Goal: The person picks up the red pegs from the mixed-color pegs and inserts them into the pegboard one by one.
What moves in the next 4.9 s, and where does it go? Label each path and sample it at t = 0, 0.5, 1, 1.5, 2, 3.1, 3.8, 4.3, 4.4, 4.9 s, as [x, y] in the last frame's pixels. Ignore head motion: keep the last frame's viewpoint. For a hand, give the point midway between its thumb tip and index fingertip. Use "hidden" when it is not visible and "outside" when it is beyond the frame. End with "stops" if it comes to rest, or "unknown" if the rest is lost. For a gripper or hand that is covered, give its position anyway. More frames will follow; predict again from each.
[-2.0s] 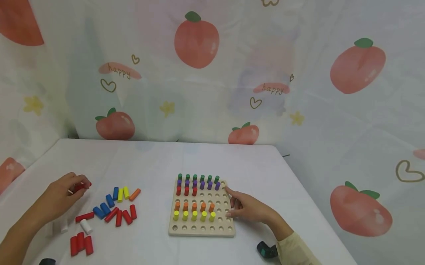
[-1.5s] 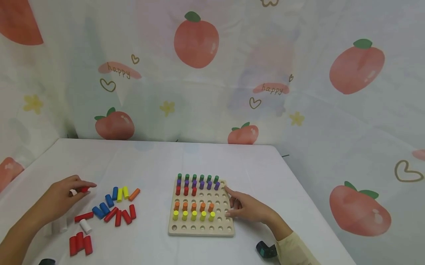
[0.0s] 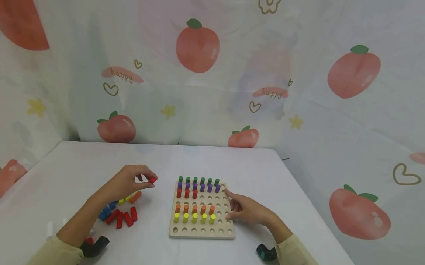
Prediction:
red wooden peg: [152, 180] [171, 176] [180, 175] [189, 178] [198, 183] [203, 190] stops
left hand: [163, 183] [182, 179] [191, 178] [200, 179] [208, 184] [213, 192] stops

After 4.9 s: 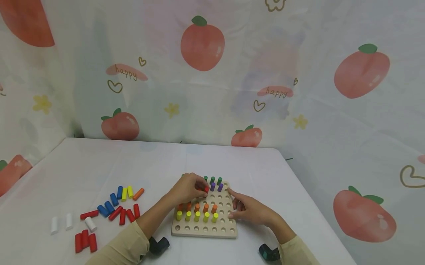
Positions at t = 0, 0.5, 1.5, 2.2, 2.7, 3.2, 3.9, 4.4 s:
left hand: [216, 192] [216, 193] [216, 193] [215, 192] [208, 191] [192, 190] [158, 205] [147, 206]

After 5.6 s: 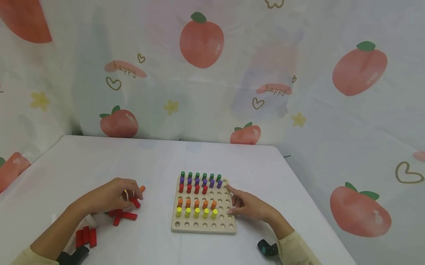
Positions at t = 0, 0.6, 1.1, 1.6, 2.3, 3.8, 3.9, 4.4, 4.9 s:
red wooden peg: [135, 202] [137, 202] [144, 197] [165, 186] [189, 181] [217, 180] [218, 180] [216, 183] [213, 187]
left hand: [147, 203] [149, 205] [153, 201] [174, 190] [198, 184] [227, 183] [228, 183] [226, 186] [223, 189]

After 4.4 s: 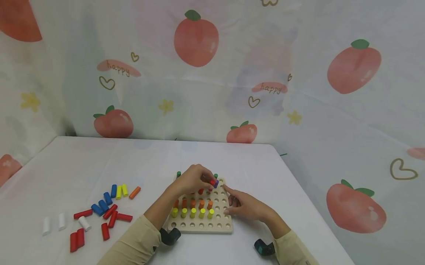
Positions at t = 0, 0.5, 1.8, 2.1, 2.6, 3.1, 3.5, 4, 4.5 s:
red wooden peg: [212, 183] [210, 186] [209, 189] stops
left hand: [222, 185] [220, 188] [219, 190] [218, 190] [211, 184] [189, 197] [161, 208] [141, 213] [134, 218]

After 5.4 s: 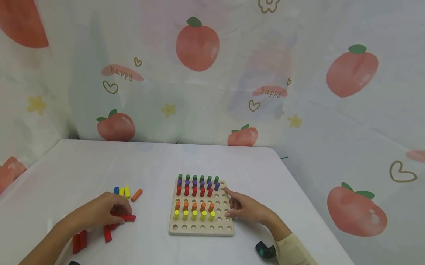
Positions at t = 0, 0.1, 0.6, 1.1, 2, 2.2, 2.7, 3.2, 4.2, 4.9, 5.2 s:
red wooden peg: [129, 218] [130, 217] [131, 211] [130, 212] [139, 209] [143, 201] [163, 190] [180, 182] [209, 180] [217, 187] [218, 190]
left hand: [138, 220] [139, 218] [140, 211] [140, 212] [149, 212] [153, 205] [173, 193] [189, 185] [219, 182] [227, 188] [227, 191]

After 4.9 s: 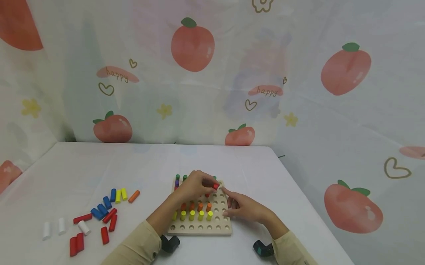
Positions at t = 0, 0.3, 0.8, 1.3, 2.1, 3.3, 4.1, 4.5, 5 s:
left hand: [225, 188] [225, 190] [226, 192] [225, 193] [225, 192] [193, 187] [165, 205] [134, 221] [116, 227]

